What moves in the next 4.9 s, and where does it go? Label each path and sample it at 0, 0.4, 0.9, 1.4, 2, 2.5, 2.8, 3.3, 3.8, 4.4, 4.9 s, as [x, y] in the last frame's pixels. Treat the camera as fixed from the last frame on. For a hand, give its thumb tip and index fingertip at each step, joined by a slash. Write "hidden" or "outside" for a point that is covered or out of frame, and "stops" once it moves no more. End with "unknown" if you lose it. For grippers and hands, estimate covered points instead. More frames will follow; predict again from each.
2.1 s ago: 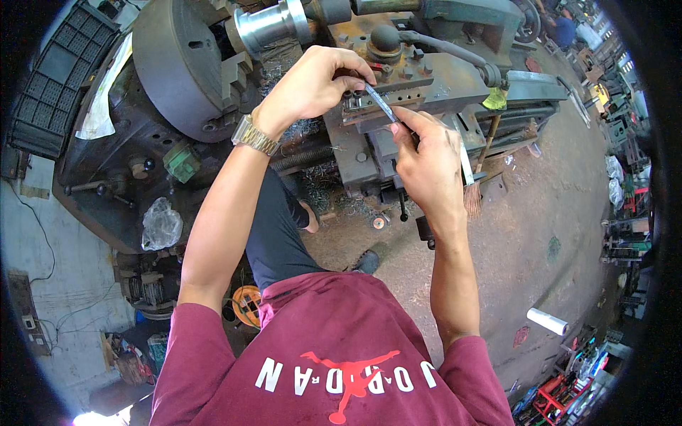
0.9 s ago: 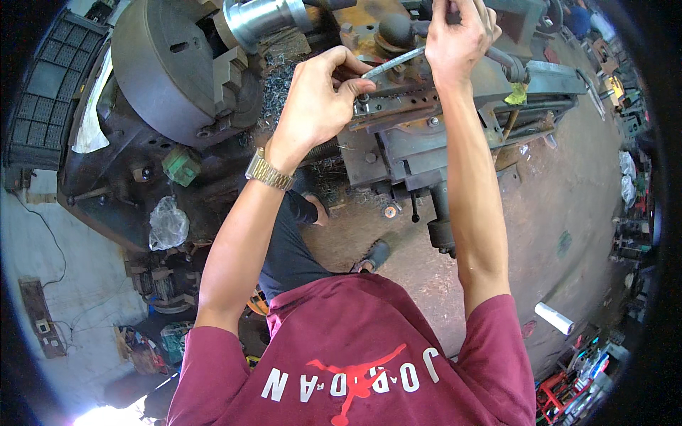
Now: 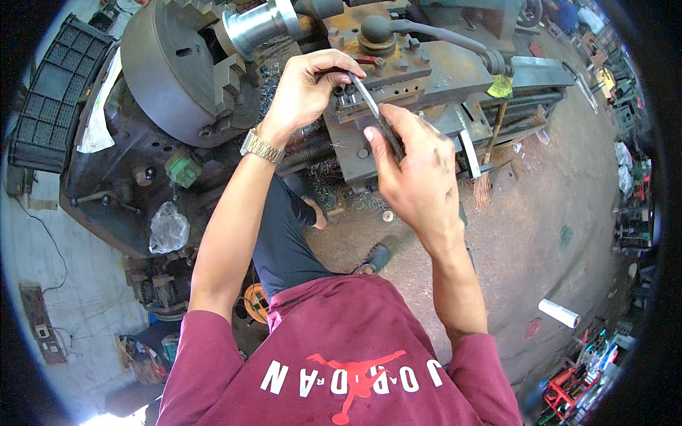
L-shaped steel hex key: [374, 110] [362, 119] [369, 122] [381, 58] [371, 98] [386, 76] [377, 60] [375, 100] [389, 69] [380, 67] [375, 70]
left hand: [341, 80]/[358, 75] [338, 83]/[354, 80] [340, 84]/[358, 83] [346, 78]/[352, 68] [340, 77]/[351, 73] [347, 83]/[347, 72] [346, 79]/[347, 72] [340, 80]/[351, 74] [344, 77]/[348, 71] [350, 82]/[352, 70] [342, 101]/[333, 95]
right hand: [375, 129]/[384, 112] [345, 141]/[367, 118] [362, 145]/[376, 121] [429, 14]/[436, 26] [388, 129]/[393, 107] [447, 39]/[452, 39] [417, 13]/[425, 6] [393, 133]/[399, 113] [439, 37]/[431, 45] [406, 68]/[412, 64] [394, 69]/[388, 58]

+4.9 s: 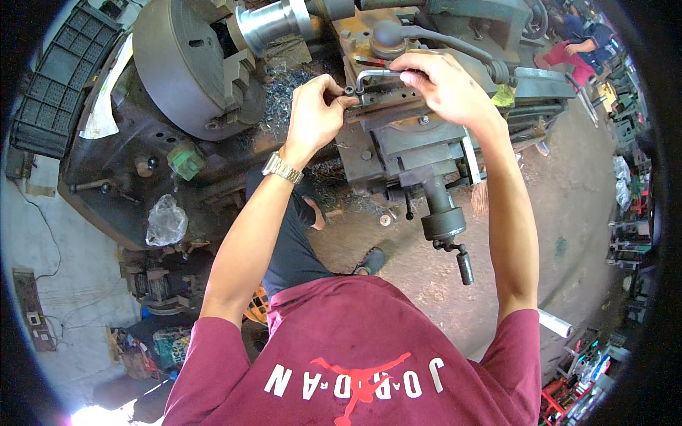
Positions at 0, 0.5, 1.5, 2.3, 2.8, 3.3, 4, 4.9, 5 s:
L-shaped steel hex key: [386, 72] [436, 84] [351, 176] [360, 194] [344, 163] [313, 99] [331, 100] stops
long square steel bar: [471, 160] [471, 160] [471, 160] [471, 160] [471, 160] [477, 143] [517, 95] [348, 74] [350, 39]
left hand: [350, 101]/[342, 95] [355, 96]/[347, 92] [335, 168]/[338, 168] [345, 177]/[349, 185] [346, 172]/[352, 167] [307, 106]/[309, 97] [309, 109]/[318, 105] stops
right hand: [404, 72]/[398, 62] [446, 102]/[436, 93] [357, 210]/[359, 202] [371, 238]/[373, 223] [478, 162]/[487, 154] [482, 168]/[484, 174] [518, 211]/[520, 196] [386, 147]/[399, 126] [382, 123]/[402, 89]

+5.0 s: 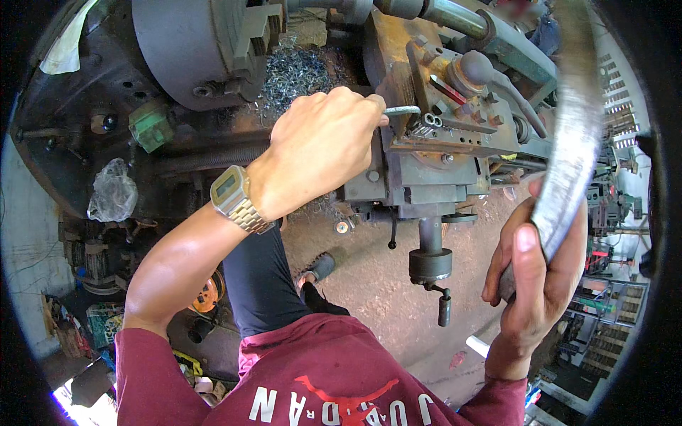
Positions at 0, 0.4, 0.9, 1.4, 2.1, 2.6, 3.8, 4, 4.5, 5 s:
L-shaped steel hex key: [391, 112] [391, 111] [392, 112] [395, 124] [395, 126] [388, 123] [403, 130] [393, 136] [395, 127] [393, 128]
long square steel bar: [575, 133] [569, 129] [557, 153] [534, 154] [472, 141] [436, 148] [514, 155] [518, 161] [480, 147] [530, 158]
left hand: [357, 122]/[363, 118] [364, 124]/[366, 119] [359, 125]/[362, 122] [362, 137]/[364, 136] [372, 140]/[366, 135] [365, 137]/[356, 138] [377, 145]/[372, 141] [371, 155]/[365, 149] [363, 141]/[365, 138] [363, 144]/[362, 138]
right hand: [523, 220]/[531, 175] [530, 218]/[531, 190] [479, 194]/[498, 163] [501, 246]/[502, 237] [437, 239]/[458, 219] [416, 245]/[434, 230] [453, 237]/[468, 232] [457, 263]/[470, 238] [435, 262]/[450, 245] [443, 237]/[464, 216]

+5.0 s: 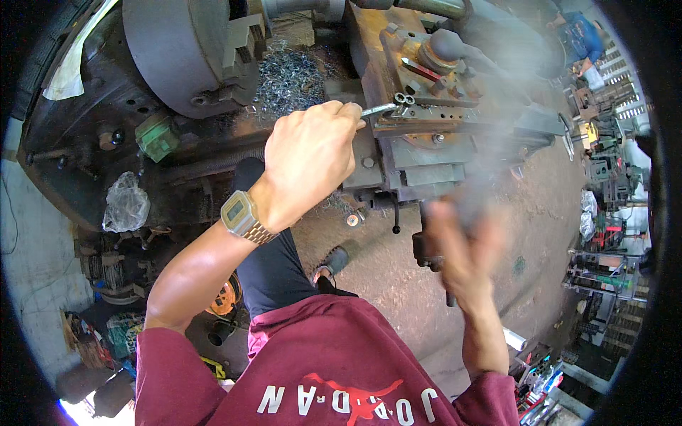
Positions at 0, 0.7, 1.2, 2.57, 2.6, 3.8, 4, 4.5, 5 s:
L-shaped steel hex key: [370, 112] [366, 110] [367, 112] [362, 109] [362, 108] [347, 118] [363, 108] [368, 108] [371, 109]
long square steel bar: [496, 117] [472, 122] [494, 114] [483, 146] [484, 148] [539, 131] [518, 161] [494, 144] [625, 216]
right hand: [426, 207]/[446, 185] [431, 229]/[450, 205] [454, 218]/[471, 198] [452, 253]/[459, 236] [452, 254]/[459, 238] [492, 228]/[496, 210] [475, 245]/[478, 235] [433, 256]/[449, 239] [486, 243]/[500, 229]

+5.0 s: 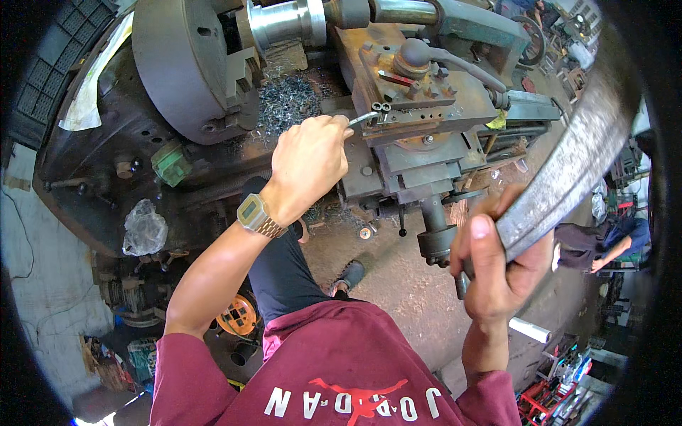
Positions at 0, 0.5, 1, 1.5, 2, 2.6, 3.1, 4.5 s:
L-shaped steel hex key: [357, 120] [328, 162] [336, 270] [337, 258] [402, 201] [395, 253] [432, 217] [395, 60]
long square steel bar: [581, 154] [497, 164] [478, 162] [465, 168] [468, 176] stops
left hand: [339, 135]/[336, 133] [320, 172]/[317, 175] [340, 269]/[347, 268] [342, 264]/[346, 259] [372, 228]/[374, 216] [375, 260]/[382, 244] [438, 234]/[422, 188] [372, 86]/[393, 73]
right hand: [460, 215]/[473, 201] [457, 241]/[463, 232] [470, 193]/[477, 190] [467, 179]/[477, 171] [426, 217]/[423, 206] [419, 257]/[417, 246] [432, 256]/[440, 241] [405, 56]/[405, 33]

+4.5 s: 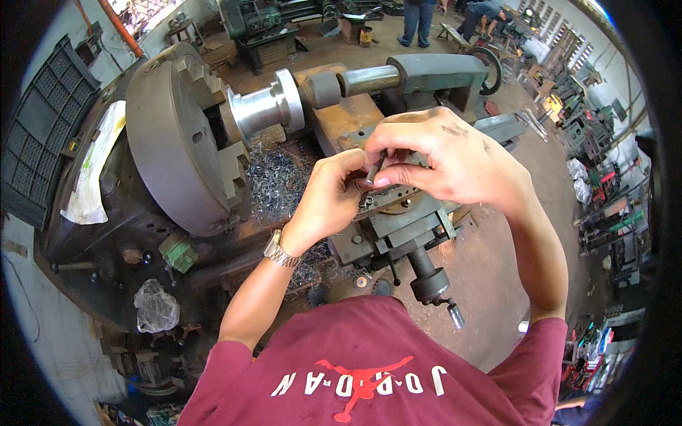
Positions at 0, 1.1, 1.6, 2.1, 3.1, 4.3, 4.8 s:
L-shaped steel hex key: [374, 170] [369, 185] [364, 172] [358, 178] [359, 172] [346, 170] [350, 174]
right hand: [384, 180]/[382, 158] [375, 169]/[379, 157] [382, 155]/[372, 149] [381, 181]/[389, 165] [350, 145]/[354, 118] [313, 141]/[319, 115] [323, 151]/[329, 124]

